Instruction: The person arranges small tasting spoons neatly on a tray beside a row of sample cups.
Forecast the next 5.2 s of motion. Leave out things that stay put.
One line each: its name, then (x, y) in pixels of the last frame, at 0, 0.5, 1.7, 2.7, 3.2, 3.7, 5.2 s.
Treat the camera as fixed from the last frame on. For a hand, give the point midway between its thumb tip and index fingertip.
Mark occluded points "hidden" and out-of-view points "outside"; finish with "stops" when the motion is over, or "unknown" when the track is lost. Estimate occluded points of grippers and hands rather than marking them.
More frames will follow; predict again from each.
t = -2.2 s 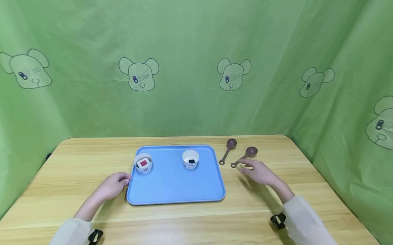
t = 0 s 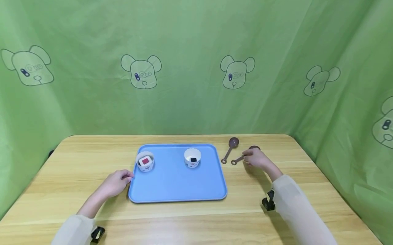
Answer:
brown plastic spoon: (246, 155) (246, 156) (247, 157) (245, 152) (238, 150) (231, 148) (210, 145)
right hand: (253, 154) (253, 156) (254, 156) (252, 153) (246, 150) (239, 148) (219, 146)

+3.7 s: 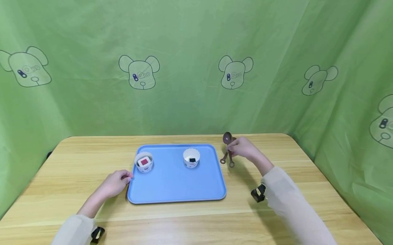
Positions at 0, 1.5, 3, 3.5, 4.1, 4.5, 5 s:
brown plastic spoon: (230, 148) (209, 145) (182, 148) (174, 155) (168, 161) (167, 164) (168, 167)
right hand: (237, 148) (218, 146) (191, 150) (183, 156) (178, 161) (177, 164) (178, 166)

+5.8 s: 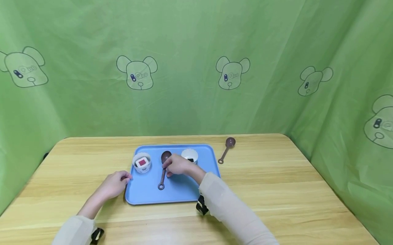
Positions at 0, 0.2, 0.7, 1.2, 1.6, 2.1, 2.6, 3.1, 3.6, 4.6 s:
right hand: (176, 168) (176, 168) (178, 168) (180, 166) (178, 166) (174, 167) (177, 170) (176, 172) (177, 173) (197, 153)

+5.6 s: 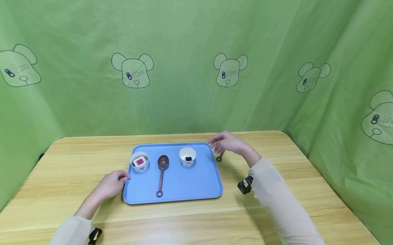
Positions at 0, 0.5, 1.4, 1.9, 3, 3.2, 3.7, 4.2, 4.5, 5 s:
right hand: (220, 144) (229, 145) (236, 148) (237, 149) (234, 148) (234, 148) stops

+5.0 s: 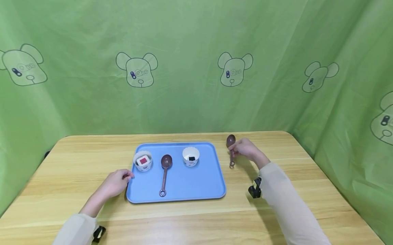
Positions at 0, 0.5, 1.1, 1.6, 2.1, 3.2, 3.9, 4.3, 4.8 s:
brown plastic spoon: (232, 150) (230, 147) (229, 147) (226, 149) (225, 151) (222, 155) (219, 156) (216, 158) (212, 163)
right hand: (241, 149) (240, 147) (239, 148) (237, 149) (236, 151) (233, 155) (230, 156) (227, 158) (223, 162)

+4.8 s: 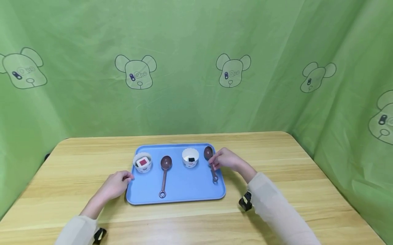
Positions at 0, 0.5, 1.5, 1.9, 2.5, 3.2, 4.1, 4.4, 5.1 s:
brown plastic spoon: (211, 163) (209, 165) (210, 169) stops

